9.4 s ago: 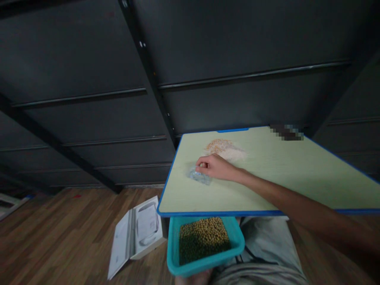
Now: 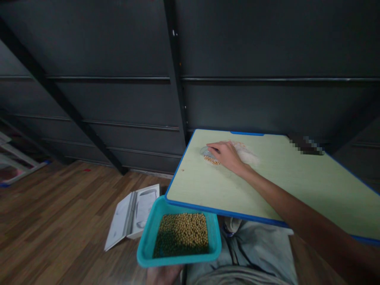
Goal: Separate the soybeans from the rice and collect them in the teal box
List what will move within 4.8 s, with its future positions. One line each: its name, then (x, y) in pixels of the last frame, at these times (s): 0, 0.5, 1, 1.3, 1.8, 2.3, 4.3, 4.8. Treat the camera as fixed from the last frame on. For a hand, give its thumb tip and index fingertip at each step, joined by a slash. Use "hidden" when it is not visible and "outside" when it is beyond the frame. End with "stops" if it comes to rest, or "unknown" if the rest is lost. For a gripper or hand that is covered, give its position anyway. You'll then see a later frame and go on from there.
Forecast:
clear plastic protractor: (209, 152) (202, 156) (194, 162) (189, 163) (176, 168) (181, 190) (203, 161) (223, 156)
left hand: (167, 236)/(168, 219) (168, 233)/(171, 223) (167, 231)/(171, 223) (168, 239)/(167, 220) (165, 238)/(166, 221) (173, 228)/(181, 216) unknown
right hand: (210, 149)/(205, 147) (204, 153)/(199, 152) (196, 159)/(191, 158) (191, 160)/(185, 160) (180, 166)/(176, 167) (189, 189)/(182, 189) (204, 155)/(203, 156) (225, 152)/(223, 154)

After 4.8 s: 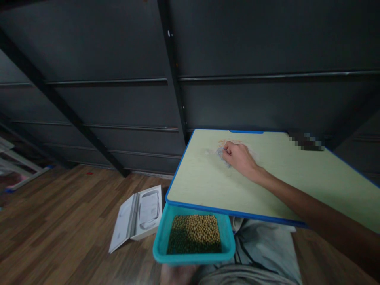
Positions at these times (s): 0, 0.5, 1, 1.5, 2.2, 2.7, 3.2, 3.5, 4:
teal plastic box: hidden (194, 233) (193, 232) (193, 232) (186, 231) (187, 231) (189, 231) stops
clear plastic protractor: (223, 155) (223, 154) (218, 154) (210, 157) (196, 169) (186, 197) (211, 162) (213, 167) (201, 194)
right hand: (225, 152)/(223, 153) (226, 148)/(223, 148) (221, 150)/(218, 151) (211, 153)/(208, 152) (197, 166)/(192, 165) (189, 194)/(182, 191) (214, 159)/(209, 157) (215, 164)/(211, 162) (201, 189)/(195, 186)

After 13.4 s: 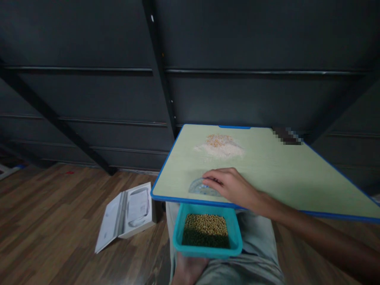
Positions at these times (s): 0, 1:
clear plastic protractor: (203, 187) (198, 166)
right hand: (204, 182)/(201, 182) (195, 162)/(196, 162)

